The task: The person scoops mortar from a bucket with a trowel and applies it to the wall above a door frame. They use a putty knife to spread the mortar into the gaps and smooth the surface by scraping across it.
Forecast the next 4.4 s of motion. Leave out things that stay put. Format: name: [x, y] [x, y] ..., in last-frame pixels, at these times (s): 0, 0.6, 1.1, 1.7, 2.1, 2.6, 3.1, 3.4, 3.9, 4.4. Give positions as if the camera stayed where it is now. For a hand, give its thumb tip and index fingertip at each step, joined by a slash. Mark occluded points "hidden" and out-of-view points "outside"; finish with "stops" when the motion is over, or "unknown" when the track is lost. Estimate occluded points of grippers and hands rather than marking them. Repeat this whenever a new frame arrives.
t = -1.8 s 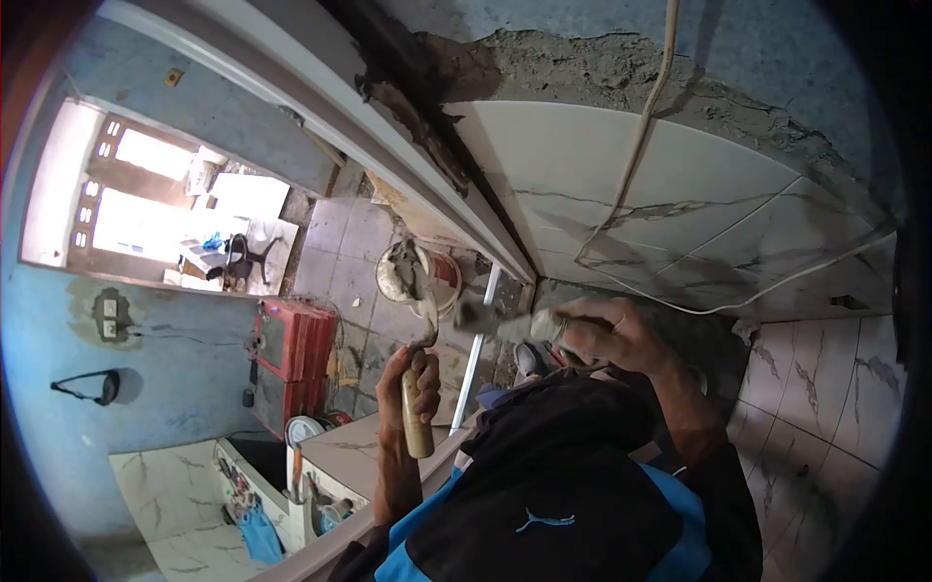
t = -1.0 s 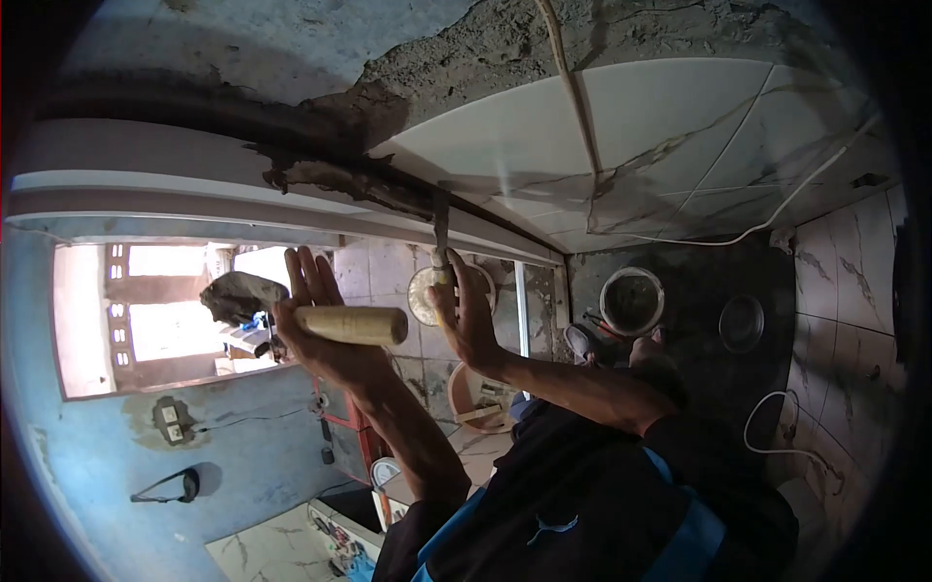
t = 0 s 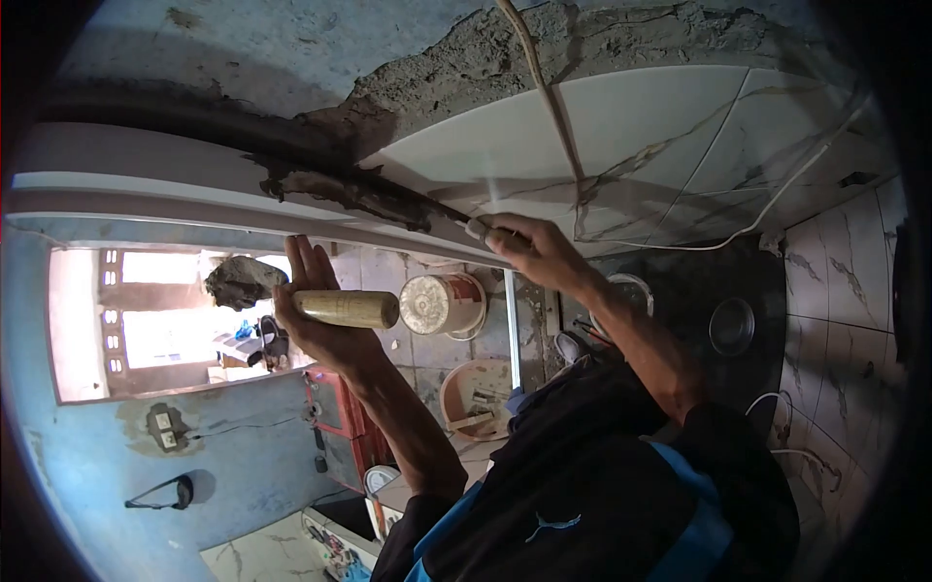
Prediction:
wooden-handled trowel: [296, 298] [294, 298] [312, 316] [408, 378] [404, 365] [303, 314] [301, 286] stops
yellow-handled putty knife: [478, 228] [446, 199] [477, 222] [390, 332] [440, 318] [475, 258] [426, 262] [418, 259] [448, 253] [494, 230]
left hand: [271, 296]/[304, 277] [269, 295]/[303, 266] [311, 317]/[331, 293] [433, 386]/[442, 392] [432, 374]/[439, 381] [302, 311]/[315, 277] [293, 283]/[303, 247] stops
right hand: [487, 241]/[481, 229] [451, 208]/[455, 194] [499, 247]/[489, 217] [435, 340]/[393, 339] [474, 344]/[440, 327] [480, 270]/[477, 261] [418, 292]/[438, 254] [416, 298]/[427, 255] [458, 278]/[449, 245] [502, 226]/[503, 232]

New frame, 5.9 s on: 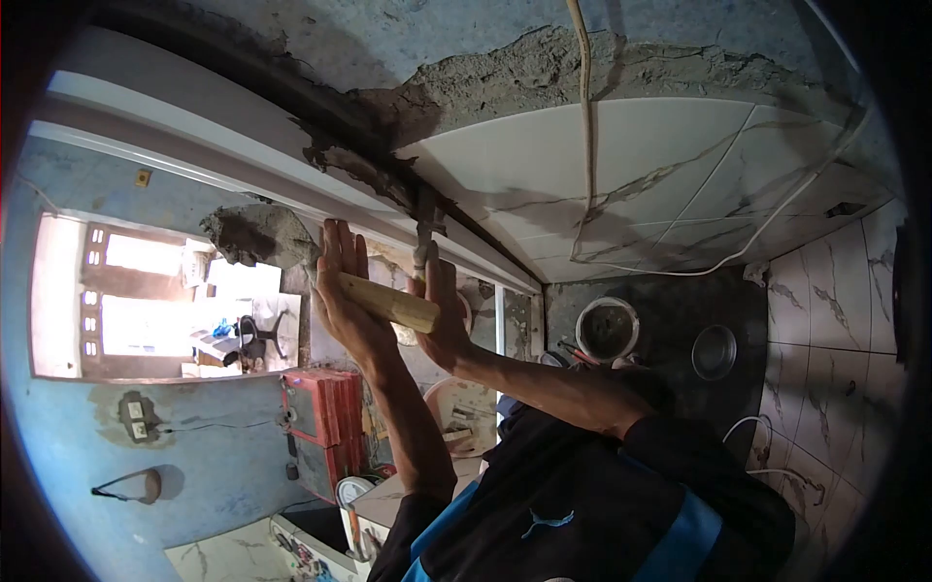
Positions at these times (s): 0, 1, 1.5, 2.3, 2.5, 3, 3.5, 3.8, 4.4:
wooden-handled trowel: [316, 263] [322, 264] [321, 260] [316, 266] [314, 260] [317, 264] [384, 354] [399, 356] [335, 349]
yellow-handled putty knife: [424, 252] [499, 222] [467, 195] [434, 237] [424, 246] [464, 249] [410, 299] [408, 307] [466, 276]
left hand: [317, 265]/[327, 229] [317, 262]/[331, 225] [321, 259]/[325, 228] [313, 263]/[327, 229] [313, 263]/[328, 232] [320, 266]/[338, 235] [417, 369]/[424, 366] [434, 377]/[434, 373] [369, 356]/[377, 345]
right hand: [410, 284]/[431, 242] [499, 216]/[500, 227] [469, 183]/[477, 202] [432, 266]/[438, 227] [417, 270]/[425, 233] [469, 274]/[464, 250] [458, 312]/[413, 301] [452, 329]/[413, 312] [488, 308]/[467, 274]

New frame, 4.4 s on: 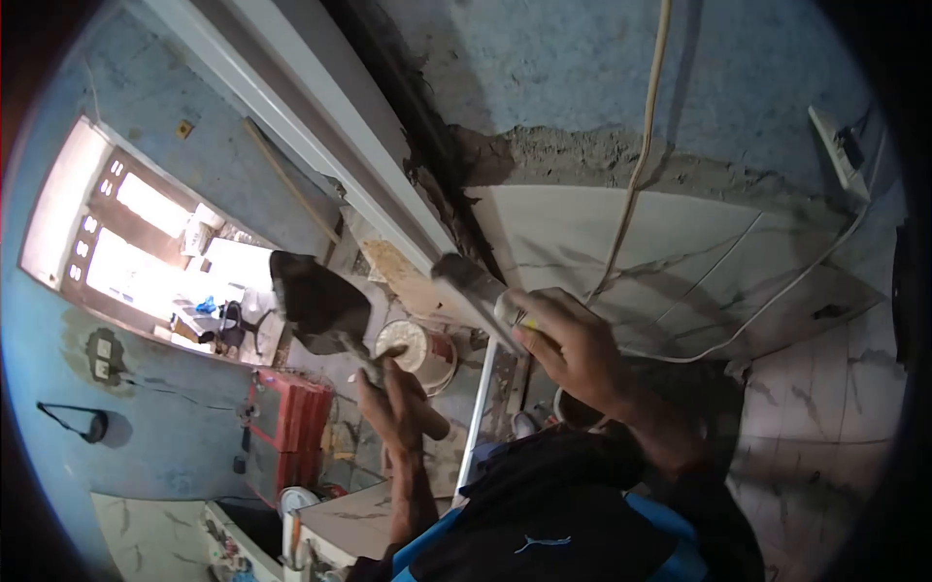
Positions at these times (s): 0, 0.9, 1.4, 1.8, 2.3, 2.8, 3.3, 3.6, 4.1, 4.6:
wooden-handled trowel: [357, 346] [366, 292] [371, 265] stops
yellow-handled putty knife: [504, 307] [408, 231] [398, 221] [412, 223] [490, 236] [500, 181] [480, 109] [506, 169] [487, 186] [509, 255]
right hand: [516, 339]/[506, 305] [388, 263]/[426, 218] [377, 244]/[411, 211] [402, 245]/[409, 215] [504, 246]/[483, 238] [500, 169]/[505, 190] [475, 95]/[481, 121] [512, 190]/[507, 157] [505, 219]/[484, 180] [516, 269]/[506, 247]

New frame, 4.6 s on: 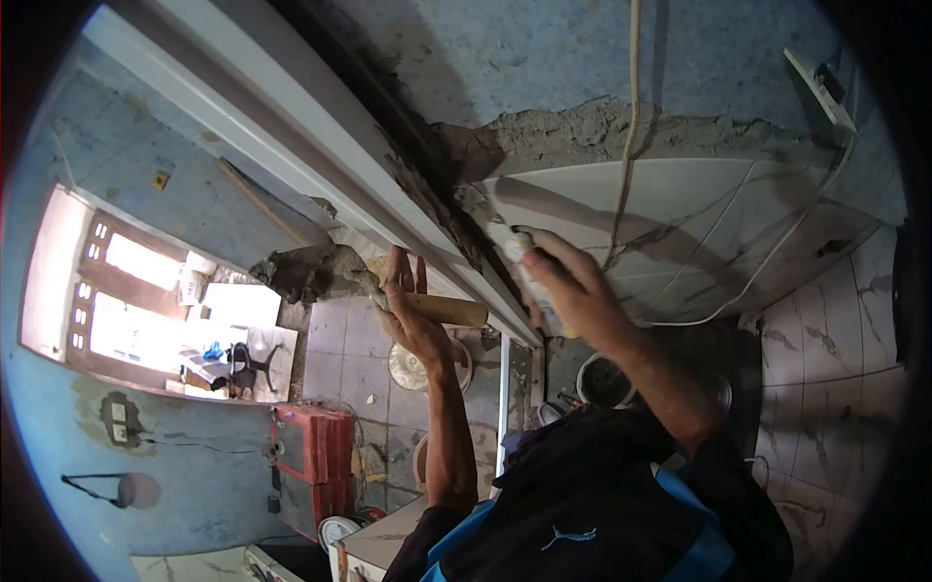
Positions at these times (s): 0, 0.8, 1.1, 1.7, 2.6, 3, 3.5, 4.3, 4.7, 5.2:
yellow-handled putty knife: [514, 246] [425, 250] [452, 253] [501, 181] [506, 163] [479, 141] [509, 161] [505, 190] [523, 191] [496, 212]
right hand: [524, 259]/[509, 238] [416, 269]/[435, 231] [451, 269]/[451, 229] [507, 191]/[494, 172] [518, 164]/[498, 154] [481, 141]/[468, 133] [522, 162]/[504, 153] [512, 195]/[500, 185] [533, 199]/[516, 189] [507, 219]/[496, 209]

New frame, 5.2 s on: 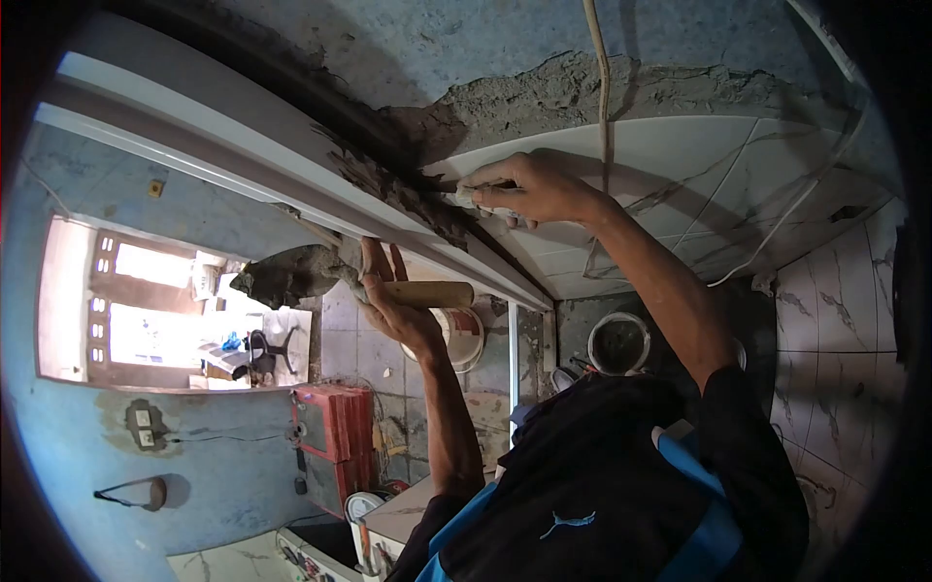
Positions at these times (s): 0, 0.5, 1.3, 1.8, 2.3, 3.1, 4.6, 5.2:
wooden-handled trowel: [351, 276] [355, 279] [355, 276] [366, 295] [376, 312] [479, 414] [357, 290] [363, 271]
yellow-handled putty knife: [469, 194] [501, 207] [500, 218] [504, 220] [543, 254] [533, 299] [470, 277] [451, 269]
right hand: [479, 200]/[471, 189] [509, 213]/[501, 200] [504, 221]/[497, 212] [511, 226]/[503, 215] [555, 267]/[539, 249] [567, 301]/[527, 302] [464, 289]/[473, 265] [446, 292]/[460, 253]

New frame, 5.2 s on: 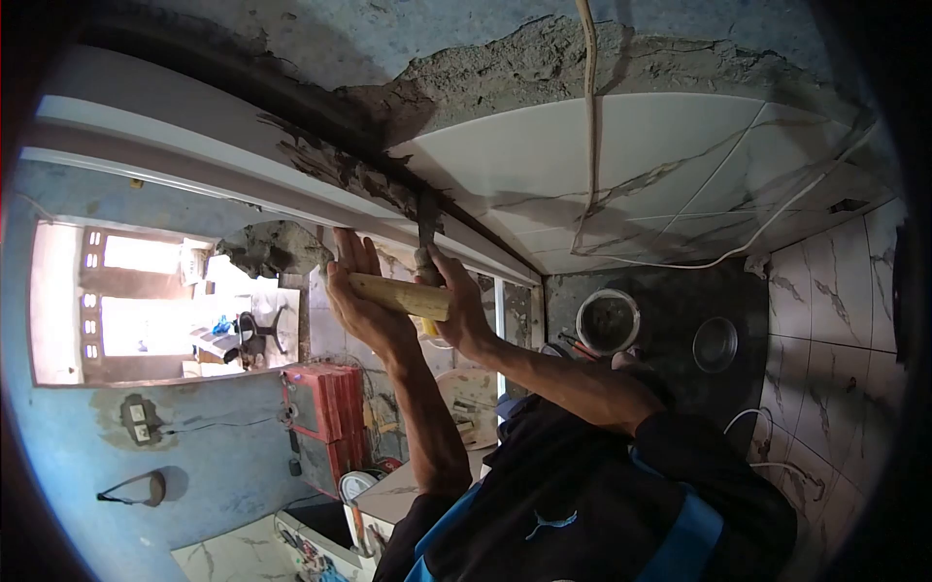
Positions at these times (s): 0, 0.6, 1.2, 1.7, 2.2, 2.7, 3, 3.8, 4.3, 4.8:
wooden-handled trowel: [331, 268] [331, 267] [348, 269] [348, 267] [333, 275] [336, 274] [339, 276] [348, 298] [413, 353] [393, 357]
yellow-handled putty knife: [425, 259] [484, 245] [476, 206] [484, 221] [414, 256] [455, 264] [487, 224] [474, 243] [428, 336] [489, 309]
left hand: [329, 269]/[340, 235] [328, 268]/[338, 231] [345, 271]/[353, 239] [342, 275]/[351, 240] [325, 281]/[353, 255] [331, 278]/[357, 271] [332, 279]/[358, 273] [376, 310]/[385, 289] [453, 374]/[443, 373] [431, 367]/[424, 368]
right hand: [421, 282]/[434, 241] [493, 254]/[478, 238] [486, 213]/[481, 207] [486, 240]/[481, 220] [403, 281]/[424, 235] [459, 283]/[452, 249] [490, 233]/[491, 228] [488, 268]/[470, 228] [475, 351]/[421, 349] [540, 332]/[498, 317]

